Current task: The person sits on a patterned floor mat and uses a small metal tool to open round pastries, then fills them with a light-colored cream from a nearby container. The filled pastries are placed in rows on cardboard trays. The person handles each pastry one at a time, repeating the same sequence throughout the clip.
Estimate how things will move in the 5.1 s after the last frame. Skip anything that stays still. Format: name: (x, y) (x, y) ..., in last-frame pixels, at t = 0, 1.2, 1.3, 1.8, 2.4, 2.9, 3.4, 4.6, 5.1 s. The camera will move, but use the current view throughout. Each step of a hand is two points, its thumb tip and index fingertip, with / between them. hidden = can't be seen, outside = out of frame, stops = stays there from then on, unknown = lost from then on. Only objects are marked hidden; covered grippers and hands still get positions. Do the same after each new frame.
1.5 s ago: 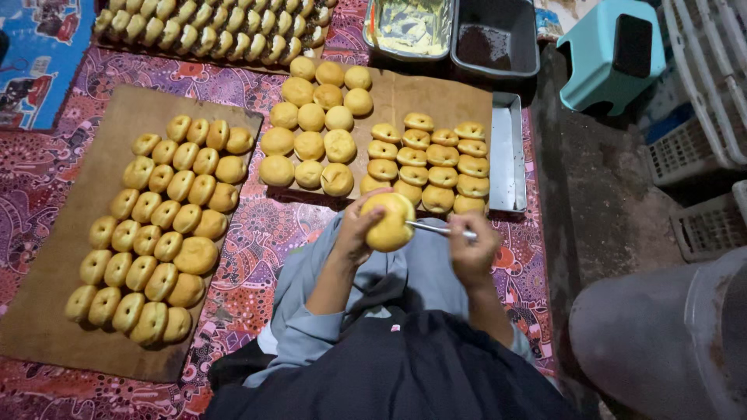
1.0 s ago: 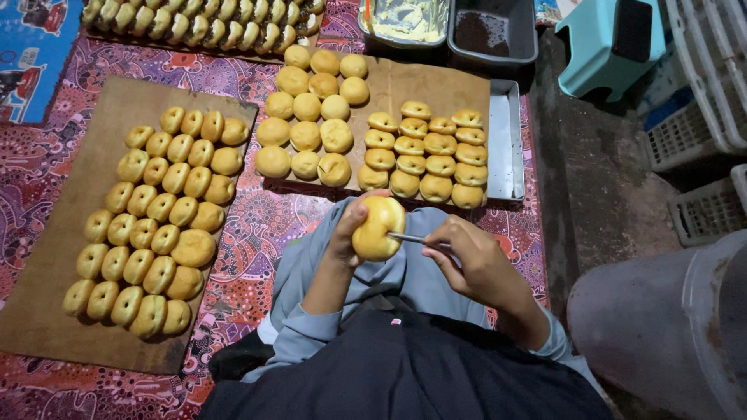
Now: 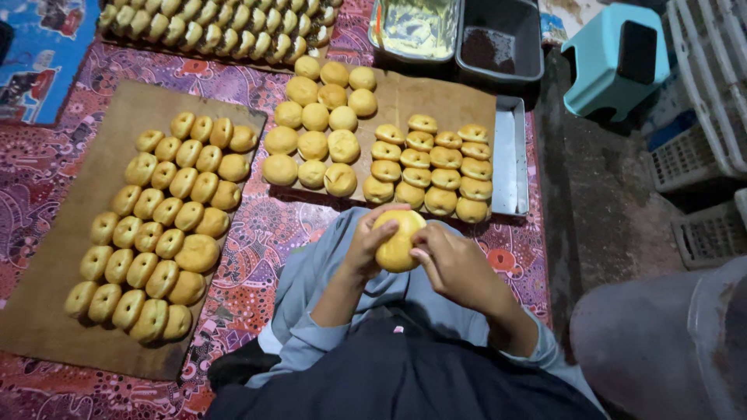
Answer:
small metal tool: hidden (420, 242) (420, 237) (411, 218) (472, 239) (452, 239) (425, 241) (416, 254) (425, 255)
round golden pastry: (399, 240) (390, 239) (392, 237) (388, 215) (384, 124) stops
creased round golden pastry: (341, 180) (341, 180) (341, 180) (341, 180) hidden hidden (344, 188) (373, 233) (385, 243)
left hand: (394, 224)/(407, 210) (395, 223)/(399, 215) (392, 220)/(396, 213) (396, 248)/(389, 199) (375, 135)/(392, 125) (357, 129)/(360, 113) (348, 194)/(337, 175) (349, 211)/(362, 203) (369, 221)/(381, 216)
right hand: (414, 253)/(419, 242) (412, 245)/(415, 240) (413, 238)/(416, 233) (404, 217)/(408, 212) (474, 236)/(475, 236) (455, 237)/(459, 237) (427, 242)/(436, 242) (427, 249)/(432, 254) (435, 243)/(431, 251)

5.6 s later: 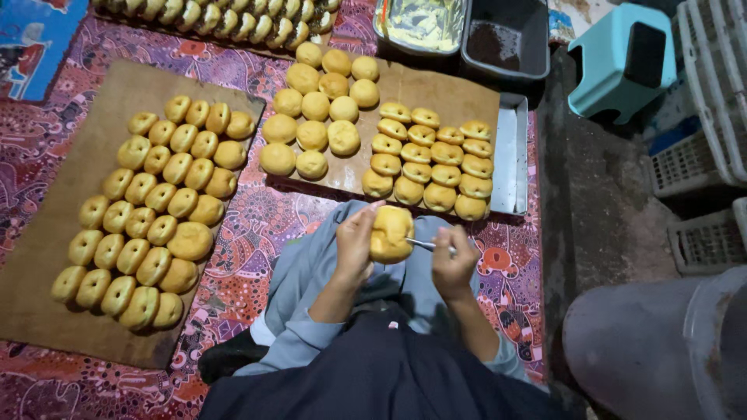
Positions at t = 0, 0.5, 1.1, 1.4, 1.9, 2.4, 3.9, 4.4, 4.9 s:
small metal tool: (428, 245) (431, 251) (426, 228) (415, 216) (481, 232) (472, 231) (426, 227) (436, 255) (435, 244)
creased round golden pastry: (390, 233) (405, 242) (399, 223) (378, 215) (347, 171) (344, 162) stops
large round golden pastry: (343, 138) (343, 138) (343, 138) (343, 138) (343, 138) (343, 138) (378, 207) (401, 237) (380, 229)
left hand: (375, 210)/(387, 204) (386, 220)/(397, 216) (386, 211)/(391, 200) (387, 243)/(378, 200) (347, 189)/(354, 165) (351, 177)/(353, 161) (367, 203)/(369, 180) (408, 239)/(405, 211) (361, 203)/(382, 196)
right hand: (439, 229)/(437, 241) (434, 235)/(432, 243) (422, 210)/(419, 218) (419, 202)/(418, 206) (494, 217)/(487, 227) (485, 218)/(482, 224) (437, 230)/(440, 230) (428, 236)/(430, 246) (451, 258)/(465, 247)

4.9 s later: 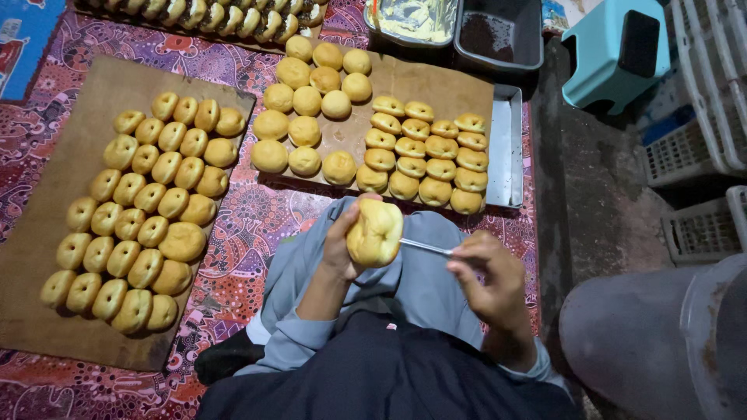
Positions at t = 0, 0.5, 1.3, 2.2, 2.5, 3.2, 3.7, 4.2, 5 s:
small metal tool: (431, 249) (401, 251) (421, 225) (426, 205) (424, 190) (404, 200) (418, 215) (425, 223) hidden
large round golden pastry: (375, 232) (379, 240) (380, 223) (390, 202) (388, 192) (369, 187) (316, 163) (336, 140) (340, 136)
left hand: (355, 206)/(376, 198) (367, 215)/(381, 207) (369, 201)/(372, 192) (381, 179)/(387, 175) (404, 209)/(370, 163) (383, 222)/(371, 157) (315, 166)/(323, 144) (342, 150)/(350, 121) (340, 146)/(347, 121)
right hand: (447, 262)/(460, 251) (415, 265)/(415, 253) (408, 214)/(410, 215) (422, 189)/(417, 198) (417, 173)/(416, 181) (413, 206)/(425, 198) (416, 196)/(421, 196) (413, 207)/(420, 209) (568, 125)/(554, 91)

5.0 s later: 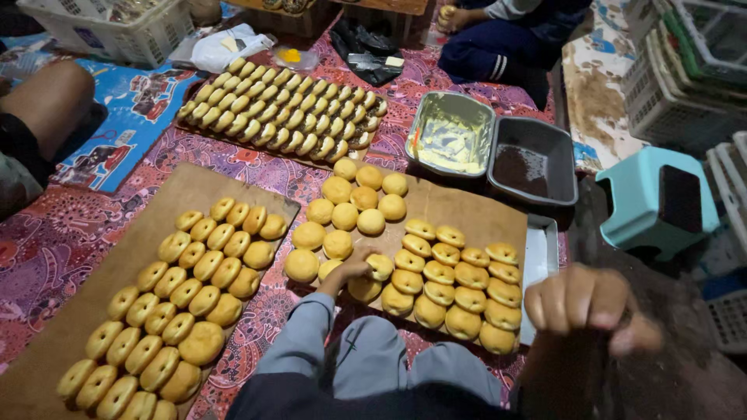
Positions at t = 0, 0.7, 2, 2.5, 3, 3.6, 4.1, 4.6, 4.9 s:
small metal tool: hidden hidden (445, 306) (418, 339) (450, 361) (452, 348) (441, 339) (448, 321) (499, 340)
pale round pastry: (371, 222) (371, 222) (378, 238) (380, 313) (415, 351) (415, 356) (413, 348) (394, 295) (385, 249)
left hand: (376, 274)/(386, 250) (383, 269)/(388, 245) (368, 237)/(370, 225) (364, 289)/(375, 281) (419, 319)/(422, 311) (418, 323)/(423, 317) (404, 316)/(412, 317) (394, 318)/(395, 277) (378, 262)/(395, 244)
right hand: (622, 345)/(602, 320) (673, 342)/(641, 350) (451, 307)/(448, 309) (427, 337)/(431, 343) (438, 336)/(439, 345) (436, 331)/(434, 341) (428, 325)/(427, 334) (459, 303)/(458, 313) (513, 327)/(508, 337)

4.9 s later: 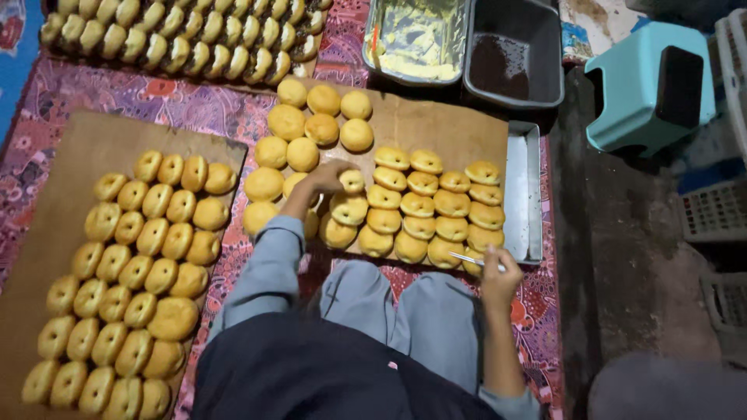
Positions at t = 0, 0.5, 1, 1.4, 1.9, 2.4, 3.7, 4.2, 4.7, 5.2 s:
small metal tool: (476, 261) (498, 290) (465, 243) (419, 257) (428, 328) (414, 323) (420, 284) (432, 263) (421, 238) (472, 242)
round golden pastry: (356, 135) (357, 132) (365, 140) (364, 249) (390, 349) (385, 342) (395, 298) (405, 279) (396, 260) (341, 159)
left hand: (345, 192)/(360, 169) (353, 130)/(341, 119) (355, 145)/(342, 129) (344, 222)/(354, 204) (401, 305)/(400, 285) (385, 295)/(388, 283) (382, 265)/(390, 267) (399, 245)/(406, 245) (404, 278)/(395, 235) (341, 163)/(345, 147)
right hand: (491, 248)/(485, 256) (512, 280)/(504, 293) (472, 253)/(472, 244) (427, 262)/(428, 258) (419, 311)/(418, 314) (426, 310)/(423, 314) (411, 274)/(411, 279) (425, 251)/(422, 258) (414, 233)/(414, 233) (490, 227)/(480, 239)

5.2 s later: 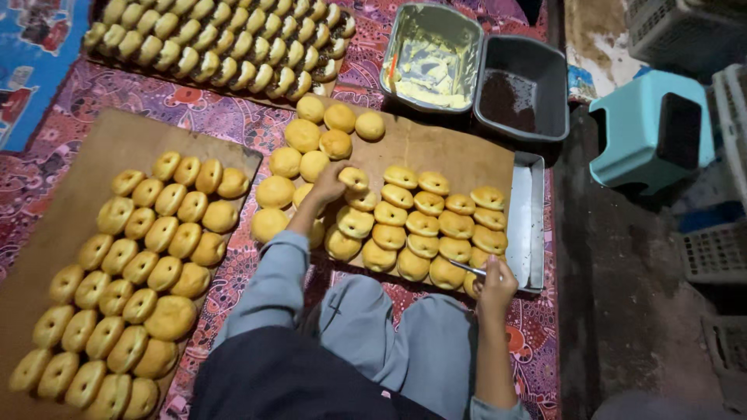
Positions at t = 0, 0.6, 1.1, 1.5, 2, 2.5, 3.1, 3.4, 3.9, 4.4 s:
small metal tool: (474, 270) (480, 289) (456, 263) (430, 242) (427, 317) (445, 307) (420, 285) (417, 265) (449, 230) (476, 262)
round golden pastry: (353, 180) (375, 176) stops
small round golden pastry: (370, 126) (370, 126) (395, 132) (386, 222) (394, 306) (409, 300) (396, 292) (393, 273) (359, 161) (369, 157)
left hand: (351, 184)/(357, 169) (361, 137)/(355, 129) (398, 143)/(384, 123) (370, 200)/(384, 193) (411, 283)/(416, 275) (410, 276)/(416, 270) (388, 267)/(397, 267) (388, 252)/(391, 248) (360, 173)/(367, 149) (355, 160)/(361, 144)
right hand: (492, 256)/(482, 268) (498, 278)/(489, 288) (466, 257)/(462, 259) (433, 241)/(435, 240) (418, 300)/(421, 306) (437, 291)/(439, 301) (414, 273)/(418, 284) (409, 251)/(411, 259) (464, 218)/(457, 223) (491, 249)/(484, 261)

